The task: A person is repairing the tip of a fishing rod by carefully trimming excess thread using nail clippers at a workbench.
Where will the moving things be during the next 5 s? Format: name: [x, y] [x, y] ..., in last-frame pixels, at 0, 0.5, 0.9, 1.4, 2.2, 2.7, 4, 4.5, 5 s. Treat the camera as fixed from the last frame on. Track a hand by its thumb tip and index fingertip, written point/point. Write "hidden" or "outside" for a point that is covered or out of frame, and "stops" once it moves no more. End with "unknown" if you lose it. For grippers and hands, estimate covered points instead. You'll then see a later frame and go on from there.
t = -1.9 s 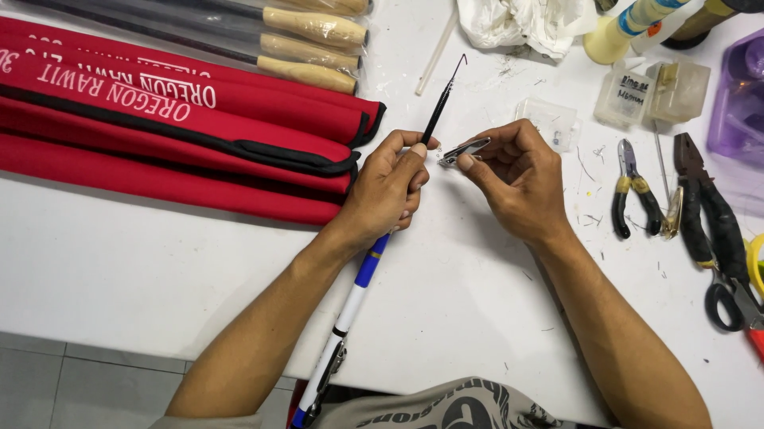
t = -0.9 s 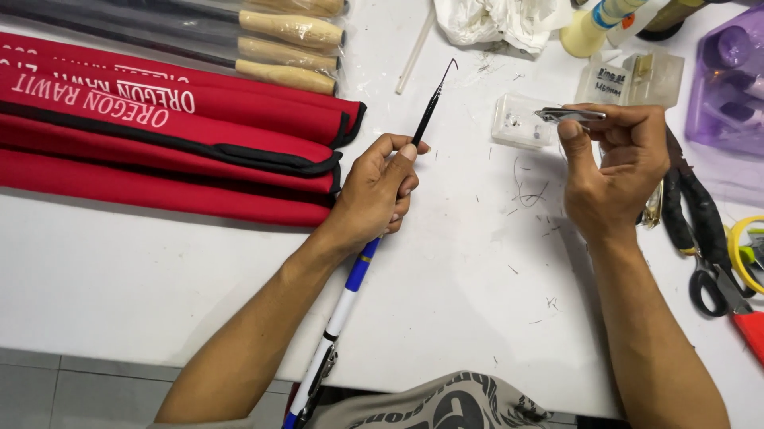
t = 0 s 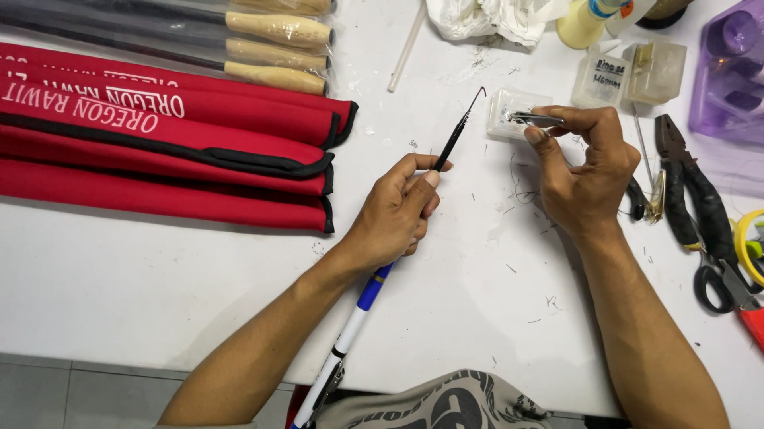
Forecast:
blue, white and black fishing rod: [382, 273] [383, 273] [394, 276] [431, 310] [440, 309] [431, 324] stops
silver nail clippers: [536, 119] [535, 120] [551, 126] [600, 206] [564, 233] [558, 243] [552, 241] stops
left hand: [436, 172]/[452, 172] [434, 178]/[448, 176] [441, 200]/[465, 142] [492, 222]/[513, 197] [502, 229]/[515, 229] [505, 232]/[519, 236] [507, 228]/[519, 234] stops
right hand: [534, 125]/[555, 119] [533, 125]/[553, 120] [545, 132]/[572, 127] [596, 218]/[632, 215] [560, 243]/[591, 240] [556, 254]/[587, 250] [545, 251]/[576, 246] stops

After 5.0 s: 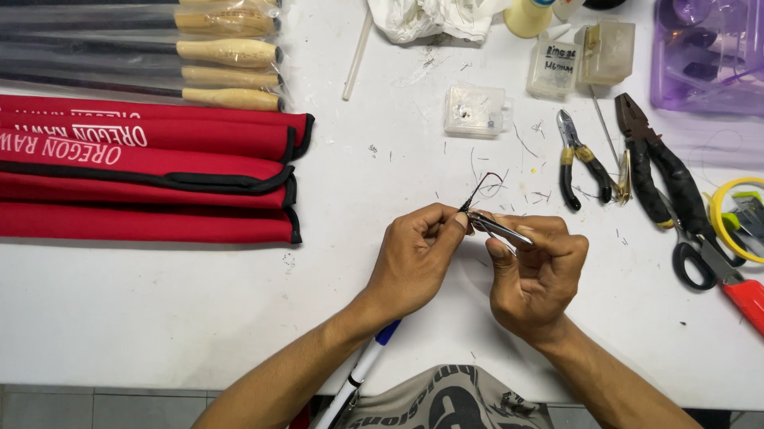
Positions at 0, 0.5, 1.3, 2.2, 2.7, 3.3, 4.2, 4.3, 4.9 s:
blue, white and black fishing rod: [393, 327] [393, 326] [395, 322] [408, 305] [401, 300] [398, 301] [399, 302] [399, 303] [392, 313]
silver nail clippers: [500, 230] [500, 230] [513, 223] [519, 217] [541, 200] [510, 200] [510, 200] [513, 200] [500, 217]
right hand: [493, 241]/[522, 235] [491, 241]/[520, 235] [503, 237]/[539, 226] [518, 231]/[552, 210] [538, 202]/[543, 180] [498, 202]/[506, 218] [502, 203]/[506, 220] [505, 205]/[506, 221] [505, 224]/[528, 187]

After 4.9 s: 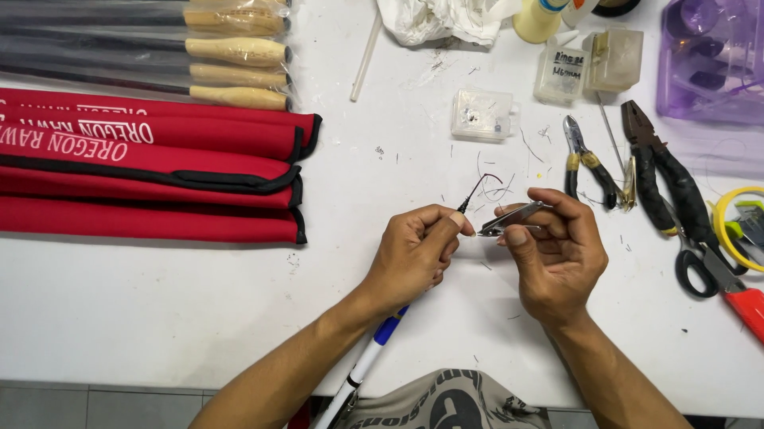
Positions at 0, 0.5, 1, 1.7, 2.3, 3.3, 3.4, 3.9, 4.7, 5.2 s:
right hand: [512, 228]/[535, 192] [511, 229]/[533, 195] [512, 230]/[534, 196] [509, 233]/[537, 205] [495, 243]/[528, 226] [494, 242]/[522, 228] stops

